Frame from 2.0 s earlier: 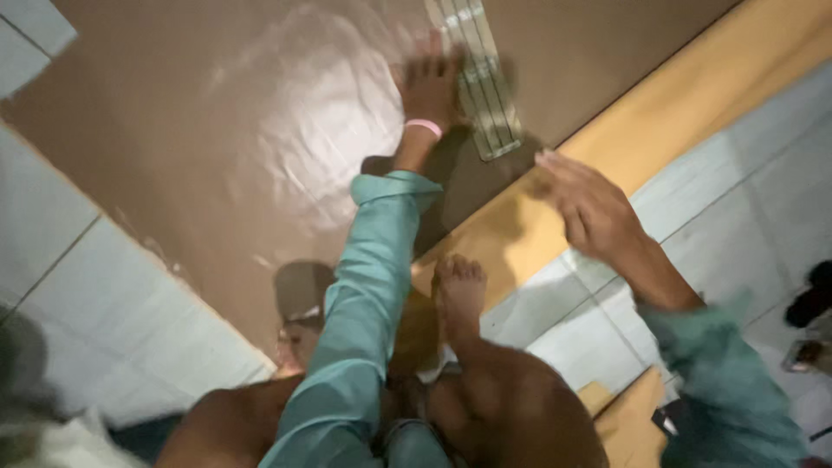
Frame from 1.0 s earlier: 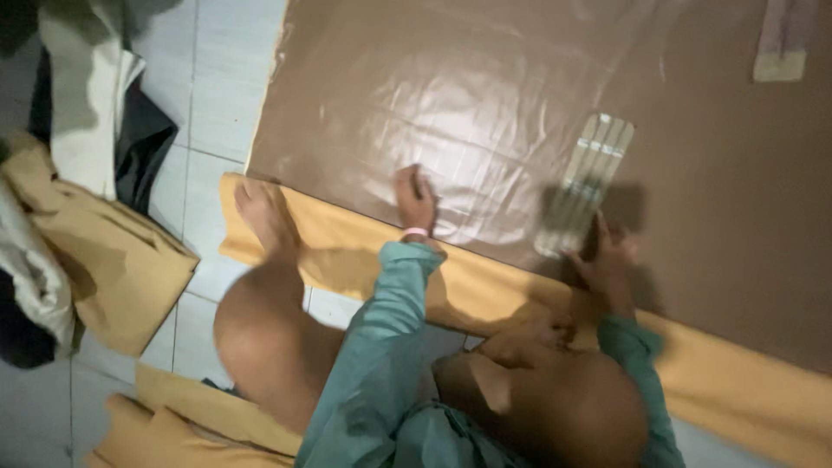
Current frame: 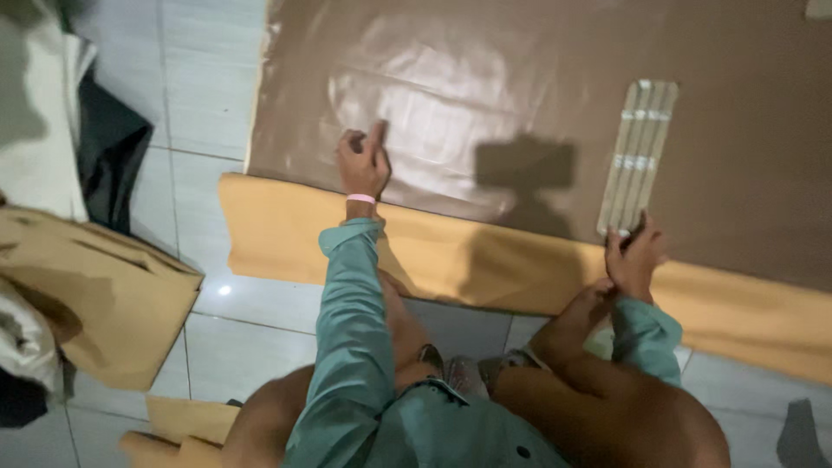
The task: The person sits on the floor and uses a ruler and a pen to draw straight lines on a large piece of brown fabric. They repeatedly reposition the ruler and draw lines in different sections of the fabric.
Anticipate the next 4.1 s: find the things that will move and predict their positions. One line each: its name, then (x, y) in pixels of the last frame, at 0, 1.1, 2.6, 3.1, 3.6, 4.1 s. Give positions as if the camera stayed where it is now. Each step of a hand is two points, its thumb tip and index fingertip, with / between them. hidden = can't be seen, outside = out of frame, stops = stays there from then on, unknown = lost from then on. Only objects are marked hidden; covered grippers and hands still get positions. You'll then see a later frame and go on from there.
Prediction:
tan slotted cardboard ruler template: (637, 159) (594, 135) (586, 125) (586, 123) (561, 133) (563, 135)
small thin pen: hidden hidden hidden hidden (668, 110) (609, 164)
left hand: (381, 150)/(384, 126) (568, 166)/(575, 104) (556, 171)/(591, 92) (555, 175)/(586, 91) (557, 131)/(604, 96) (555, 129)/(607, 99)
right hand: (611, 231)/(646, 211) (586, 216)/(616, 174) (585, 206)/(610, 168) (581, 205)/(609, 167) (666, 119)/(665, 107) (605, 187)/(603, 161)

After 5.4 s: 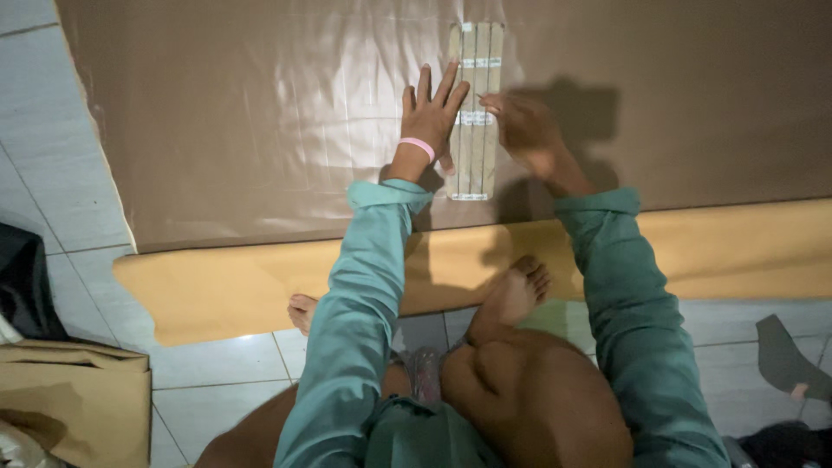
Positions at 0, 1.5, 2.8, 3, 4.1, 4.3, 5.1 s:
tan slotted cardboard ruler template: (474, 112) (524, 115) (517, 112) (517, 115) (506, 129) (507, 130) (514, 126)
small thin pen: (486, 103) hidden hidden hidden (544, 215) (514, 221) (546, 135)
left hand: (443, 174)/(464, 83) (506, 185)/(530, 98) (503, 187)/(529, 97) (502, 186)/(525, 100) (492, 183)/(542, 90) (494, 169)/(549, 86) (497, 179)/(521, 93)
right hand: (493, 112)/(483, 101) (535, 212)/(557, 167) (534, 213)/(553, 169) (534, 215)/(552, 172) (548, 229)/(542, 208) (529, 235)/(519, 222) (552, 146)/(545, 136)

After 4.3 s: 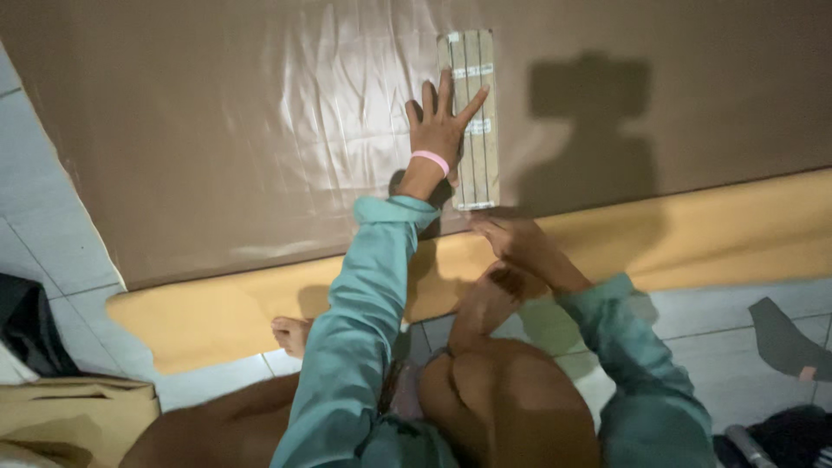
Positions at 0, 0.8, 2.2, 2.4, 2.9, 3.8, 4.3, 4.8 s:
tan slotted cardboard ruler template: (471, 120) (479, 116) outside stops
gray rectangular ruler template: hidden hidden outside outside (569, 43) (507, 72) stops
small thin pen: (474, 217) (489, 127) outside outside hidden hidden hidden hidden
left hand: (451, 165)/(489, 74) (455, 175)/(465, 84) (380, 79)/(352, 50) (381, 76)/(353, 48) (375, 75)/(346, 48) (486, 130)/(480, 54) stops
right hand: (491, 229)/(479, 218) (497, 137)/(488, 129) outside outside (544, 114)/(570, 84) (517, 152)/(537, 99) (517, 151)/(534, 100) (513, 151)/(529, 101)

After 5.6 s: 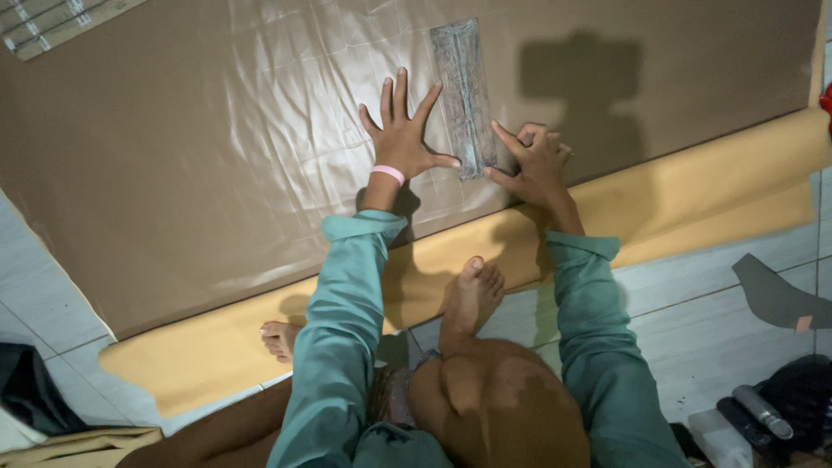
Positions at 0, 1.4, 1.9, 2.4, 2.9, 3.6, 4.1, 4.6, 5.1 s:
gray rectangular ruler template: (464, 99) (473, 114) (474, 117) (472, 117) (457, 119) (452, 117) (451, 118) (424, 113) (522, 116)
small thin pen: hidden (463, 183) (462, 181) (452, 115) (481, 53) (491, 190) (455, 120) (520, 132) hidden
left hand: (457, 173)/(437, 87) (490, 186)/(496, 160) (480, 186)/(492, 165) (495, 179)/(496, 160) (447, 177)/(462, 115) (446, 188)/(445, 99) (446, 188)/(430, 93) (429, 126)/(435, 93) (477, 141)/(451, 94)
right hand: (486, 178)/(496, 130) (469, 182)/(464, 177) (472, 181)/(463, 174) (460, 121)/(452, 114) (497, 74)/(489, 65) (502, 208)/(498, 191) (469, 136)/(458, 126) (539, 157)/(535, 149) (526, 184)/(542, 138)

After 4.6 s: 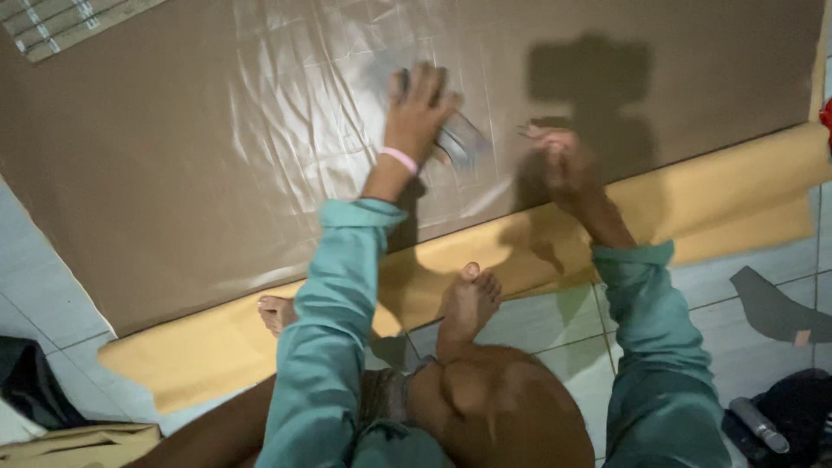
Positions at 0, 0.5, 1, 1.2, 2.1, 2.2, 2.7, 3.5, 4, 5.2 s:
gray rectangular ruler template: (432, 114) (530, 115) (489, 107) (485, 103) stops
small thin pen: (528, 131) hidden hidden hidden hidden hidden hidden hidden (550, 80) (539, 161)
left hand: (437, 128)/(443, 94) (485, 141)/(459, 95) (478, 175)/(462, 98) (474, 175)/(459, 99) (475, 174)/(457, 96) (475, 173)/(457, 95) (477, 182)/(457, 95) (479, 180)/(461, 97) (471, 174)/(480, 86) (471, 179)/(478, 84)
right hand: (548, 156)/(543, 148) (534, 184)/(549, 138) (509, 181)/(518, 122) (505, 178)/(514, 122) (503, 177)/(511, 122) (503, 176)/(511, 122) (503, 177)/(511, 124) (505, 171)/(514, 123) (563, 87)/(554, 72) (541, 177)/(535, 161)

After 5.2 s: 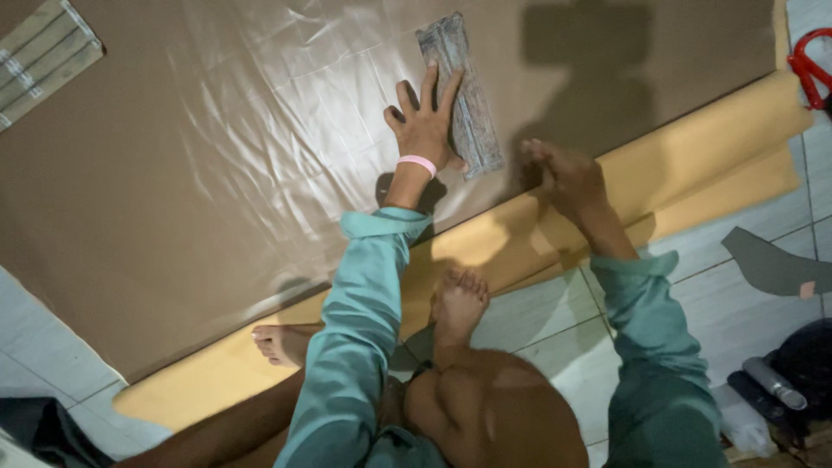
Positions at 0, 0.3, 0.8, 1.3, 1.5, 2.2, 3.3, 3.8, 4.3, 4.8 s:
gray rectangular ruler template: (460, 96) (466, 96) (464, 88) (488, 78) (488, 78) (535, 86) (538, 78) (543, 76) (528, 81) (524, 91)
small thin pen: (528, 149) (463, 53) (523, 123) (655, 275) hidden hidden hidden hidden (609, 61) (532, 4)
left hand: (459, 174)/(454, 73) (465, 173)/(442, 90) (476, 167)/(448, 85) (454, 180)/(445, 141) (459, 177)/(451, 141) (521, 136)/(485, 79) (538, 151)/(506, 79) (541, 153)/(509, 76) (529, 157)/(507, 76) (524, 165)/(524, 62)
right hand: (532, 166)/(524, 150) (491, 82)/(472, 62) (546, 164)/(534, 145) (628, 273)/(637, 258) (616, 229)/(636, 195) (574, 151)/(565, 94) (582, 149)/(576, 95) (583, 151)/(577, 95) (598, 91)/(599, 58) (557, 15)/(542, 4)

